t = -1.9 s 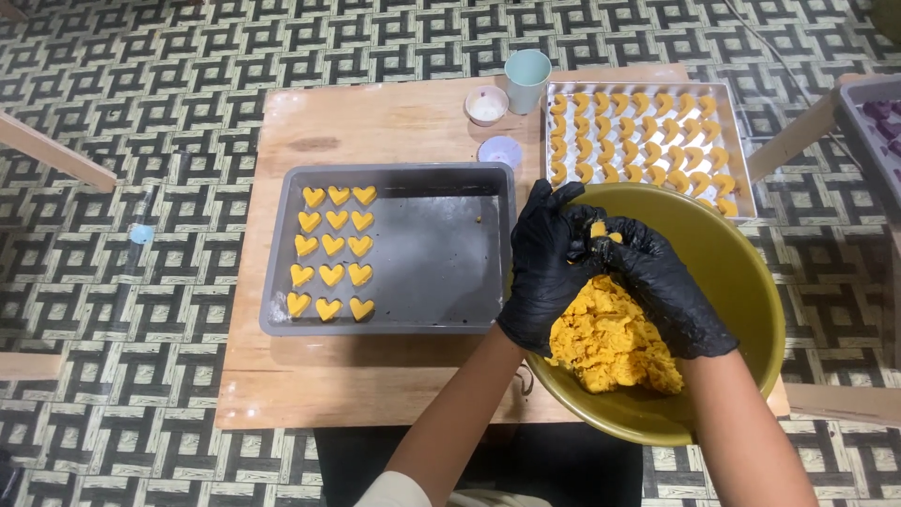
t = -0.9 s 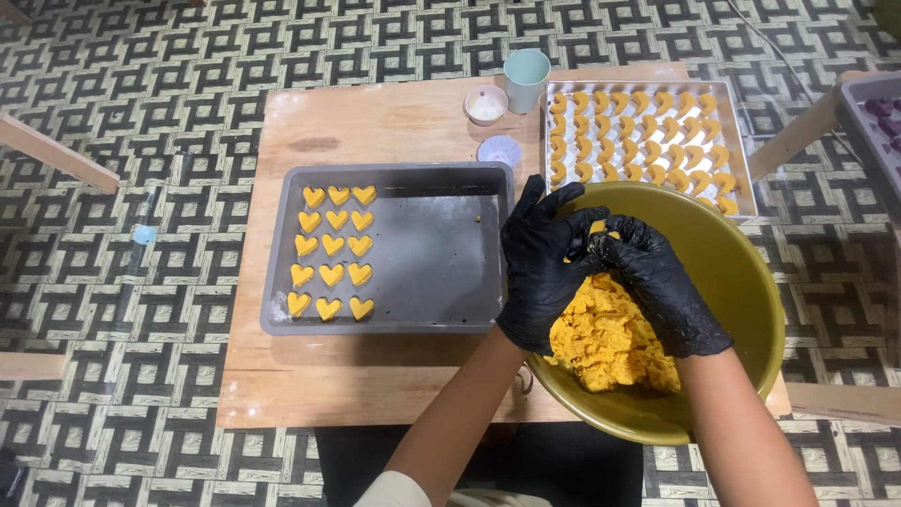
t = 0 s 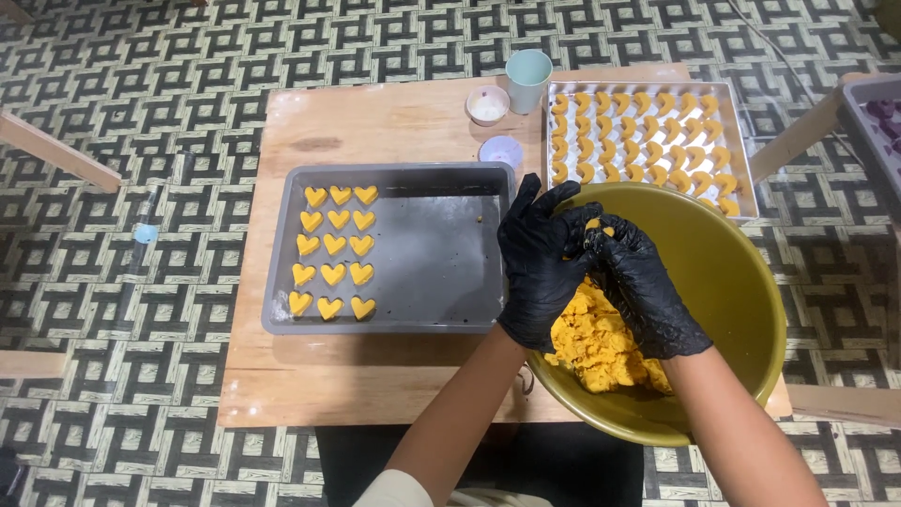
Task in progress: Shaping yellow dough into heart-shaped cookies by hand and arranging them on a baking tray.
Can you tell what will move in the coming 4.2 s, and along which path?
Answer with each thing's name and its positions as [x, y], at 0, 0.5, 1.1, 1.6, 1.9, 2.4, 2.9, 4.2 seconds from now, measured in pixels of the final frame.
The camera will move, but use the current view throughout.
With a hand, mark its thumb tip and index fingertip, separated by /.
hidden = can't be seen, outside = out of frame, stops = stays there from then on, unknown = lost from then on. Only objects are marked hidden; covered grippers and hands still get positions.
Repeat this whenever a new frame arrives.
right hand: [580, 224]/[581, 216] [588, 223]/[584, 210] [584, 215]/[583, 208] [598, 221]/[590, 205] [591, 221]/[584, 202] [584, 228]/[575, 201] [587, 226]/[576, 201] [599, 216]/[596, 204]

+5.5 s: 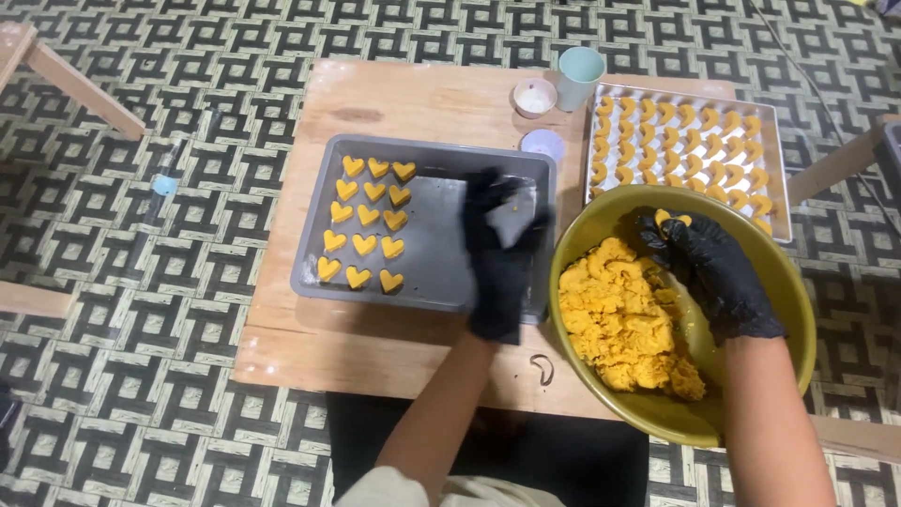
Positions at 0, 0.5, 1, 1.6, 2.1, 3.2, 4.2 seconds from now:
metal heart-shaped cookie cutter: hidden [237, 287] [267, 280] [269, 282] [272, 281] hidden [684, 234]
yellow dough heart cookie: [672, 220] [557, 189] [438, 184] [432, 185] stops
left hand: [545, 212]/[504, 183] [259, 268]/[228, 277] [282, 269]/[243, 276] [286, 269]/[240, 273] [290, 268]/[246, 272] [597, 291]/[580, 250] [699, 251]/[680, 208]
right hand: [674, 225]/[667, 210] [560, 187]/[550, 180] [433, 184]/[438, 183] [431, 176]/[435, 184] [431, 174]/[431, 179] [661, 307]/[737, 198] [610, 267]/[629, 225]

